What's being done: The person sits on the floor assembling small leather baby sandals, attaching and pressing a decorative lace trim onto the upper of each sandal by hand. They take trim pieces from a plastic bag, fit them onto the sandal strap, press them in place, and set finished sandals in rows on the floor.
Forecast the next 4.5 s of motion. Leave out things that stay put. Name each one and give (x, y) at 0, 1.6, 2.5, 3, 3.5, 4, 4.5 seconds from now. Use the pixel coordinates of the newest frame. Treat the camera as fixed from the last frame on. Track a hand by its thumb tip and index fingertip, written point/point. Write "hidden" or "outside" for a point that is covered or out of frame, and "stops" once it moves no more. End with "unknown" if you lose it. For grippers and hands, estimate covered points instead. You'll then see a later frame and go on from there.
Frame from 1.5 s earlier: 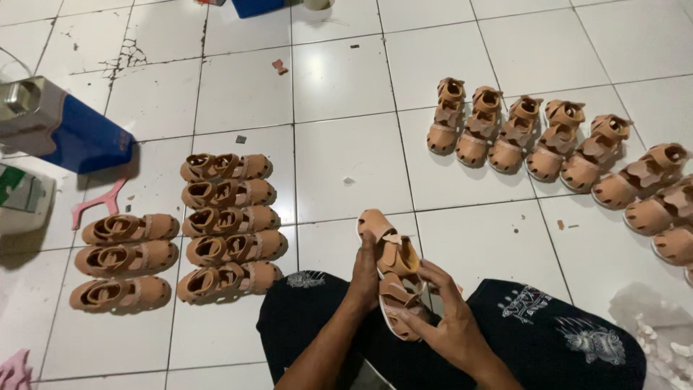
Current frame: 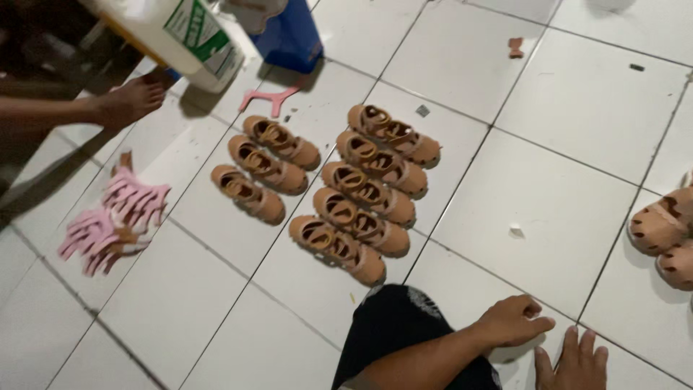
tan baby sandal: (261, 204) (269, 200) outside outside outside outside outside
tan baby sandal: (231, 182) (230, 198) (502, 368) (493, 354) (460, 323) (462, 325) (468, 333)
left hand: (551, 327)/(534, 314) (233, 216)/(231, 205) outside outside/(513, 384) outside/(493, 376) outside/(504, 373) outside/(501, 372)

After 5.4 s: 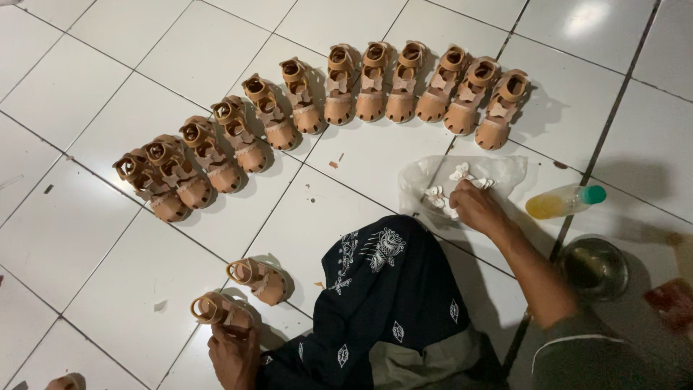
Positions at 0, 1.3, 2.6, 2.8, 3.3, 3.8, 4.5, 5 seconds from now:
tan baby sandal: (260, 280) (269, 267) (271, 269) (267, 269) (269, 281) (281, 270) stops
tan baby sandal: (222, 313) (239, 294) stops
tan bow trim piece: hidden (319, 239) (315, 252) (314, 250) (310, 259) (307, 260) (290, 283) (284, 283)
left hand: (258, 329)/(220, 315) (288, 287)/(265, 270) (264, 261)/(256, 262) (265, 264)/(255, 265) (283, 303)/(264, 301) (278, 282)/(250, 280) (280, 307)/(269, 295) (277, 291)/(280, 292)
right hand: (461, 204)/(454, 206) (323, 240)/(316, 224) (317, 243)/(311, 234) (314, 242)/(309, 232) (313, 253)/(307, 241) (310, 255)/(303, 242) (298, 273)/(291, 259) (290, 280)/(292, 275)

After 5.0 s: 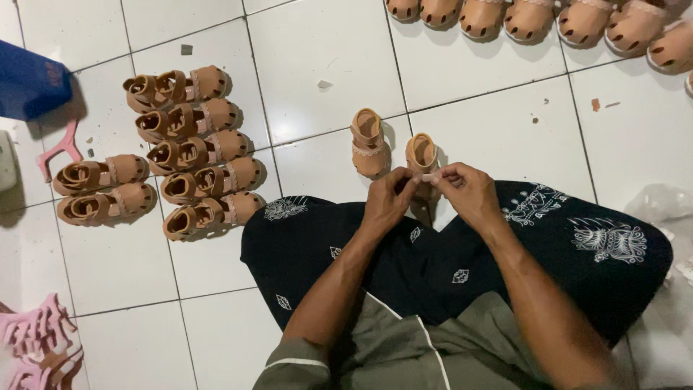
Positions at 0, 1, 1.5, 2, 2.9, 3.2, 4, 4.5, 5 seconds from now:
tan baby sandal: (422, 166) (423, 167) (423, 168) (412, 221) (415, 253) (417, 257) (416, 249) (417, 242) (424, 243)
tan bow trim piece: (427, 177) (425, 173) (423, 163) (415, 221) (423, 254) (417, 248) (416, 238) (417, 231) (422, 227)
left hand: (418, 178)/(415, 180) (413, 172)/(410, 169) (402, 170)/(404, 170) (380, 190)/(424, 193) (391, 223)/(421, 212) (394, 227)/(423, 217) (389, 222)/(430, 226) (386, 220)/(423, 218) (395, 219)/(420, 206)
right hand: (433, 179)/(436, 176) (436, 170)/(441, 167) (431, 185)/(444, 177) (448, 256)/(455, 210) (442, 288)/(429, 263) (446, 282)/(433, 258) (449, 261)/(453, 246) (439, 250)/(441, 249) (432, 263)/(429, 248)

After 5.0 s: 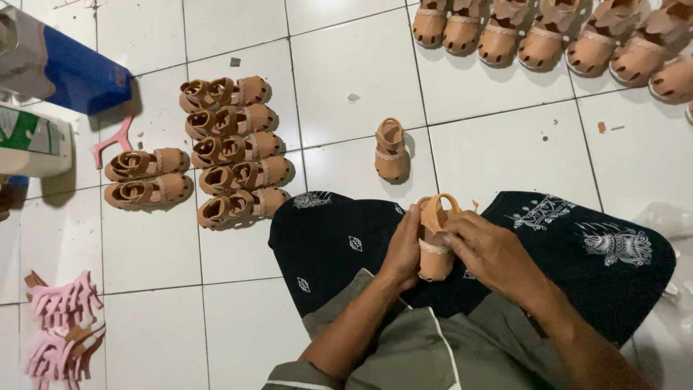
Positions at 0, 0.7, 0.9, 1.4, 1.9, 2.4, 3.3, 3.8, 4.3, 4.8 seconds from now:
tan baby sandal: (436, 238) (454, 114) stops
tan baby sandal: (391, 151) (381, 153) (373, 152) (373, 153) (377, 152) (383, 148) (403, 148) stops
tan bow trim piece: (435, 225) (456, 109) stops
tan bow trim piece: hidden hidden hidden hidden hidden hidden outside (604, 264) (599, 264) (596, 261)
left hand: (412, 206)/(435, 199) (400, 190)/(390, 165) (396, 191)/(383, 156) (395, 193)/(381, 149) (400, 190)/(383, 144) (401, 187)/(388, 138) (422, 185)/(410, 150) (623, 276)/(621, 260) (596, 252)/(601, 255) (601, 270)/(601, 255)
right hand: (445, 242)/(443, 230) (497, 215)/(499, 200) (604, 285)/(609, 277) (666, 296)/(691, 302) outside outside outside outside (639, 287)/(634, 271) (602, 278)/(595, 267)

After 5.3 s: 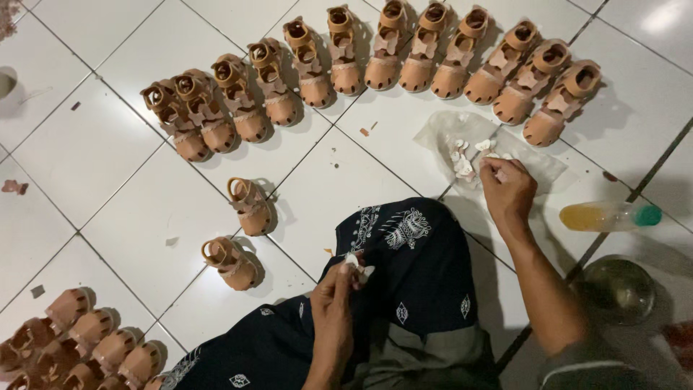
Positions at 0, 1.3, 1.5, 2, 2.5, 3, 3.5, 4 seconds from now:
tan baby sandal: (231, 262) (231, 262) (231, 262) (231, 262) (231, 262) (228, 245) (260, 245) (262, 242)
tan bow trim piece: (357, 268) (355, 271) (359, 271) (349, 267) (317, 270) (310, 222) (300, 239) (291, 244)
left hand: (345, 264)/(366, 263) (339, 265)/(357, 265) (343, 266)/(361, 266) (329, 265)/(351, 258) (304, 267)/(323, 259) (261, 259)/(220, 247) (265, 254)/(240, 252) (244, 265)/(231, 258)
right hand: (480, 165)/(483, 161) (489, 155)/(482, 147) (489, 158)/(483, 153) (498, 146)/(494, 141) (326, 275)/(301, 270) (314, 220)/(313, 213) (304, 234)/(304, 229) (294, 239)/(292, 230)

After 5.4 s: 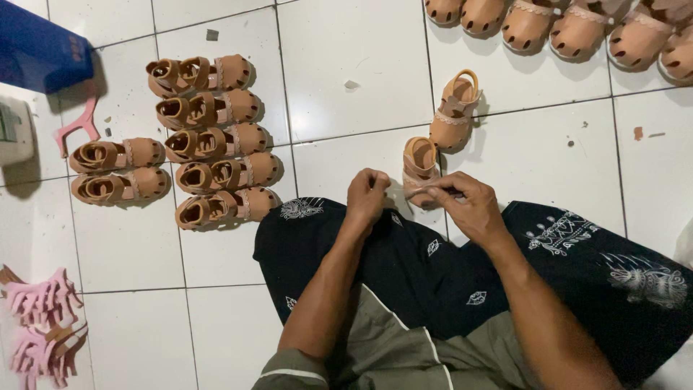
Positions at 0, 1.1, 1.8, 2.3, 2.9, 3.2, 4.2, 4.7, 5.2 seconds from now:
tan baby sandal: (421, 171) (423, 171) (423, 169) (422, 168) (414, 204) (425, 261) (431, 280) (428, 275) (414, 253)
tan bow trim piece: (420, 187) (426, 174) (423, 171) (425, 172) (416, 198) (442, 299) (437, 298) (442, 293) (414, 243)
left hand: (386, 172)/(387, 180) (416, 179)/(407, 176) (414, 176)/(405, 173) (407, 167)/(400, 169) (381, 185)/(415, 181) (387, 234)/(428, 230) (398, 260)/(430, 253) (395, 273)/(419, 247) (383, 236)/(429, 238)
right hand: (432, 192)/(431, 186) (439, 175)/(442, 174) (438, 173)/(441, 173) (433, 181)/(446, 171) (432, 236)/(435, 216) (463, 342)/(458, 294) (452, 322)/(445, 304) (451, 309)/(483, 267) (470, 269)/(475, 246)

